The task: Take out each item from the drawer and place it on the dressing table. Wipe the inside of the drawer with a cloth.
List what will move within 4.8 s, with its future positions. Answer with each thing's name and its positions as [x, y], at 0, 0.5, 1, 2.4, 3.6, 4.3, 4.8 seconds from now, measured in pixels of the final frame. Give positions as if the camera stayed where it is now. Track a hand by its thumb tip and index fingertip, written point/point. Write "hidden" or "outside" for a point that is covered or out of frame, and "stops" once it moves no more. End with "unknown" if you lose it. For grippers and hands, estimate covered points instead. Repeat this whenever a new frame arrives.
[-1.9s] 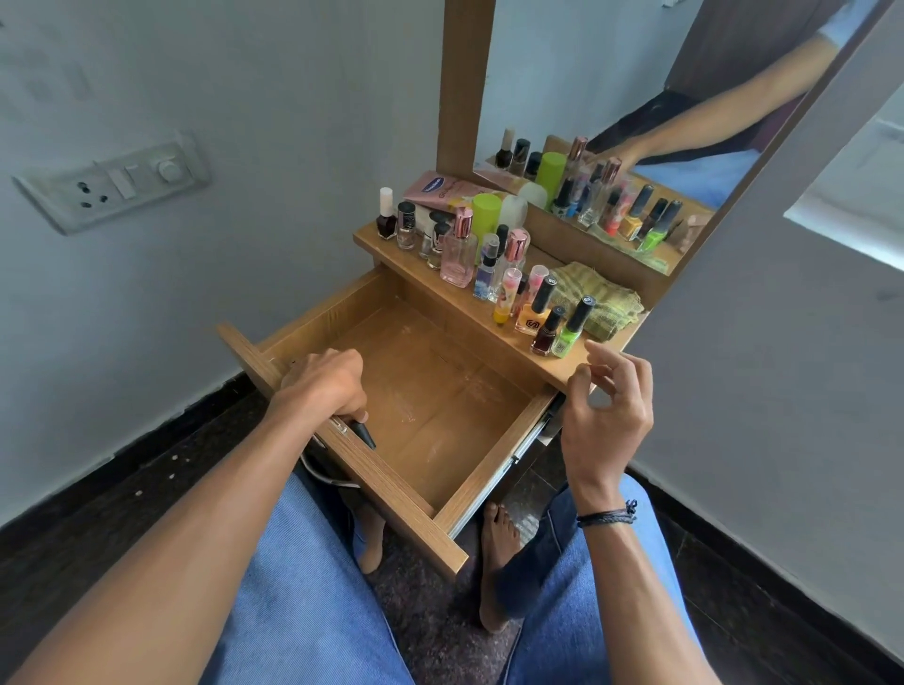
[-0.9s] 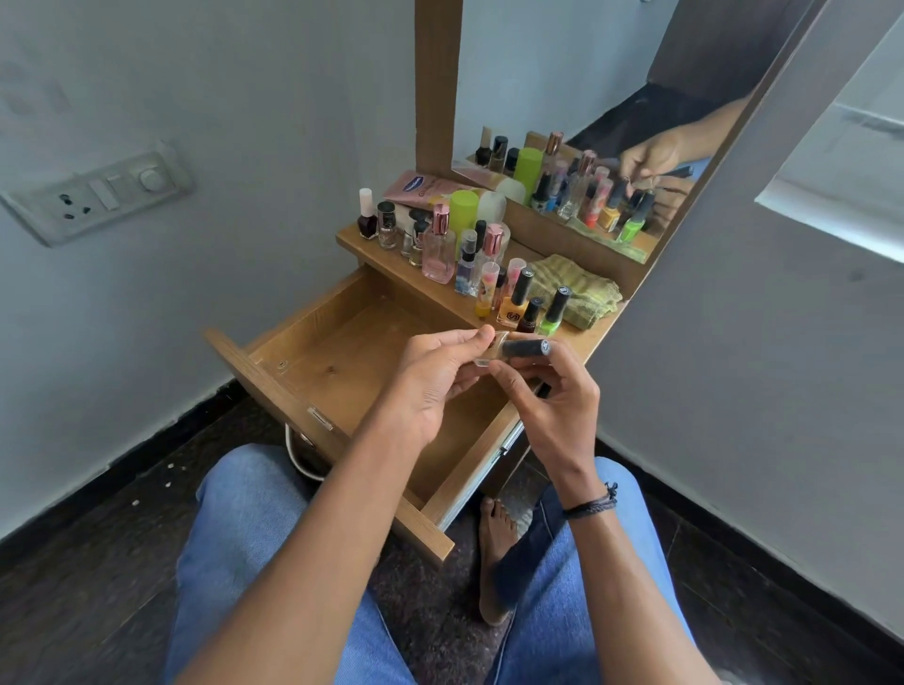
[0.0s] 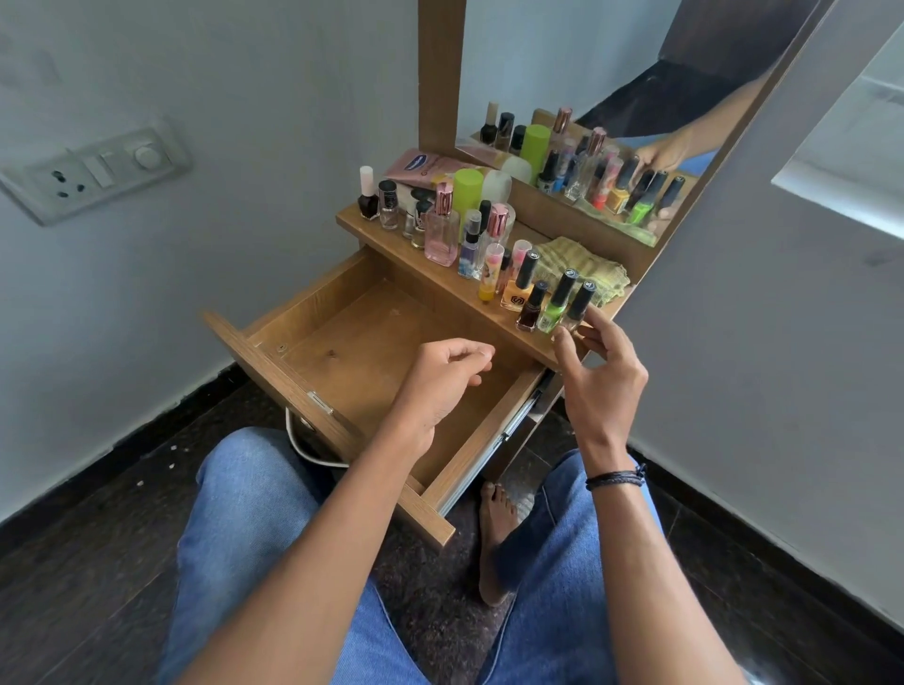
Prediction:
yellow-green checked cloth: [583, 268] [583, 268] [579, 265] [398, 363] [362, 349] [365, 309] [345, 362]
left hand: [485, 349]/[496, 348] [513, 406]/[514, 379] [507, 413]/[509, 386] [258, 353]/[275, 320] [234, 378]/[259, 330] stops
right hand: [560, 329]/[587, 303] [630, 293]/[624, 275] [582, 297]/[591, 274] [431, 345]/[431, 348] [395, 362]/[392, 340] [408, 288]/[399, 266] [356, 347]/[363, 322]

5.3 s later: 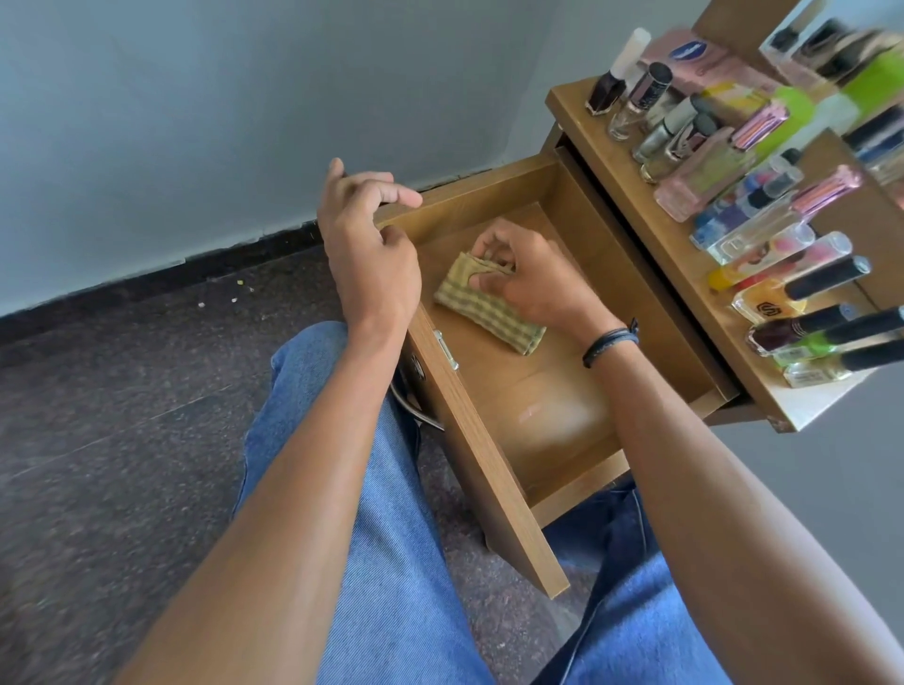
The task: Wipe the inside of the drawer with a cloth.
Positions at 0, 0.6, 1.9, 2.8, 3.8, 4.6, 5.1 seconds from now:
yellow-green checked cloth: [487, 304] [499, 286] [475, 243] [434, 259] [425, 259] [410, 271] [419, 275]
left hand: [373, 259]/[412, 207] [374, 258]/[411, 204] [376, 257]/[410, 202] [375, 251]/[401, 187] [380, 225]/[398, 194] [352, 213]/[330, 177] [352, 215]/[326, 176]
right hand: [471, 281]/[477, 262] [459, 313]/[458, 271] [481, 268]/[460, 232] [420, 275]/[417, 253] [416, 285]/[405, 257] [417, 275]/[405, 243] [397, 240]/[376, 268]

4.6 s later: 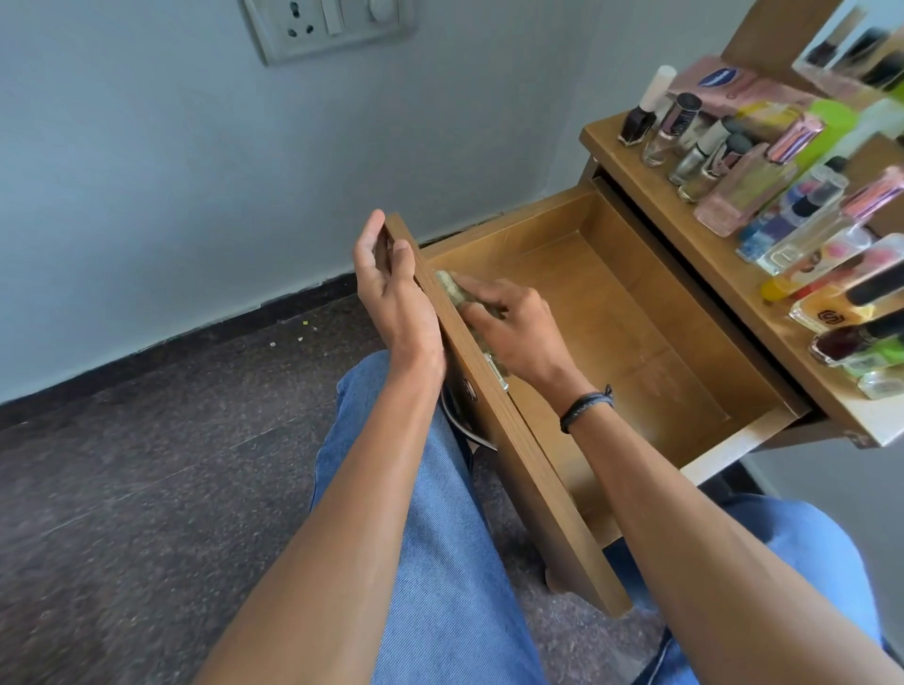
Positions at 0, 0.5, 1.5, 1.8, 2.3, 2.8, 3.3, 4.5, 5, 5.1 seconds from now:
yellow-green checked cloth: [459, 299] [468, 302] [533, 418] [546, 338] [544, 333] [523, 308] [564, 258] [604, 365] [644, 347] [633, 348]
left hand: [407, 251]/[387, 221] [407, 252]/[384, 221] [469, 264]/[471, 228] [502, 280]/[496, 247] [487, 276]/[498, 245] [473, 282]/[490, 232] [467, 283]/[478, 220] stops
right hand: [465, 302]/[453, 275] [447, 272]/[429, 297] [518, 397]/[504, 377] [552, 370]/[534, 335] [562, 365]/[538, 315] [538, 318]/[520, 273] [575, 287]/[572, 249] [630, 386]/[616, 382] [670, 370]/[652, 347] [655, 376]/[636, 348]

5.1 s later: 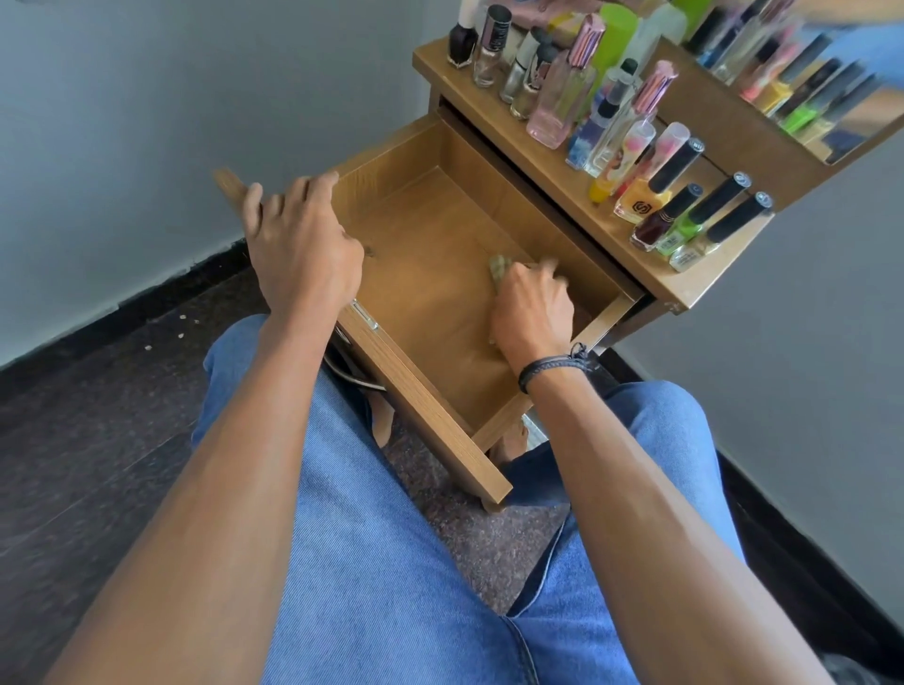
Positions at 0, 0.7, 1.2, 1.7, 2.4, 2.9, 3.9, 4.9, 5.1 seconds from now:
yellow-green checked cloth: [501, 271] [522, 273] [445, 345] [479, 321] [516, 285] [443, 366] [416, 317] [379, 251] [387, 309]
right hand: [523, 292]/[505, 271] [561, 286]/[547, 268] [474, 341]/[442, 317] [507, 314]/[503, 305] [551, 289]/[541, 275] [440, 358]/[439, 350] [425, 329]/[400, 300] [374, 276]/[373, 253] [398, 317]/[387, 305]

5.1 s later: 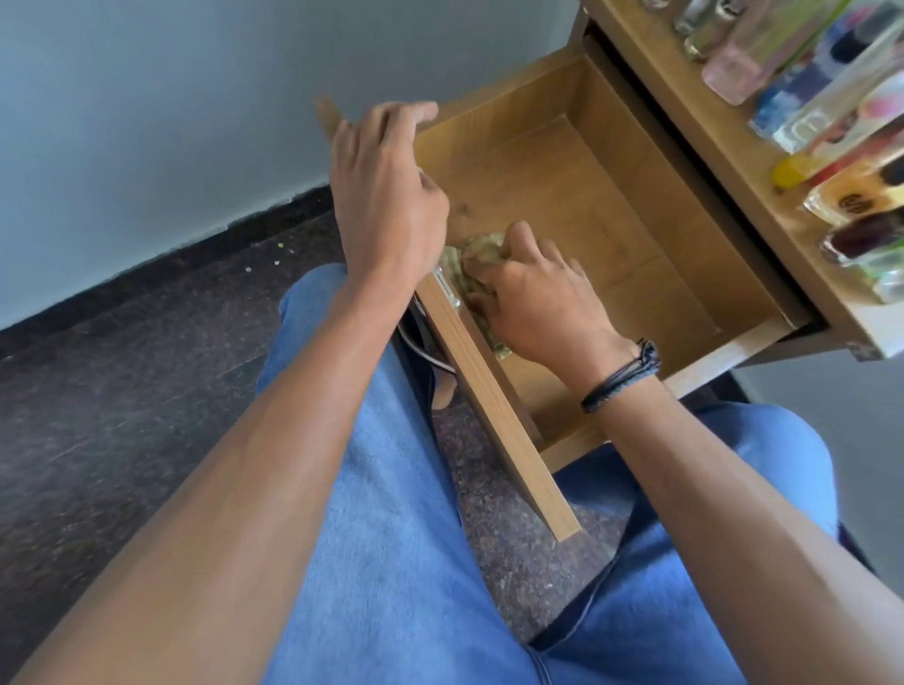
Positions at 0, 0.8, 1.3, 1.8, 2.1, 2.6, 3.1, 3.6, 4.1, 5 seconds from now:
yellow-green checked cloth: [472, 278] [521, 353] [636, 271] [567, 300] [640, 266] [609, 237] [622, 252] [514, 342] stops
right hand: [481, 290]/[472, 273] [567, 378]/[508, 324] [696, 297]/[660, 269] [615, 336]/[585, 293] [715, 305]/[691, 299] [653, 293]/[643, 249] [676, 291]/[661, 284] [553, 370]/[550, 356] [564, 366]/[550, 352] [533, 382]/[533, 364]

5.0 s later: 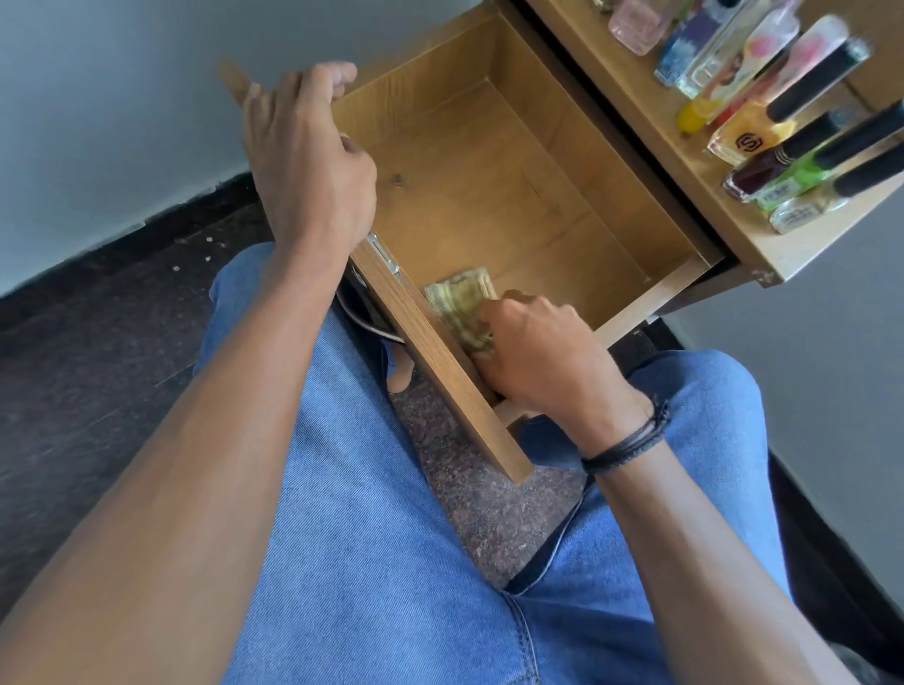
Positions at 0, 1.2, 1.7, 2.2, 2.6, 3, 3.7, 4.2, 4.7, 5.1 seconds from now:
yellow-green checked cloth: [463, 306] [394, 201] [469, 118] [541, 200] [553, 255] [460, 302] [392, 174] [465, 116] [533, 212] [468, 275]
left hand: [325, 146]/[341, 70] [332, 149]/[340, 63] [323, 145]/[337, 61] [320, 144]/[333, 57] [320, 142]/[332, 55] [324, 146]/[334, 57] [334, 123]/[334, 55] [326, 141]/[333, 57] [327, 141]/[334, 57] [322, 135]/[334, 56]
right hand: [484, 345]/[482, 328] [389, 220]/[387, 194] [476, 137]/[470, 110] [577, 218]/[585, 208] [584, 282]/[579, 265] [498, 333]/[482, 319] [383, 198]/[395, 189] [475, 132]/[479, 123] [538, 239]/[549, 236] [497, 312]/[490, 289]

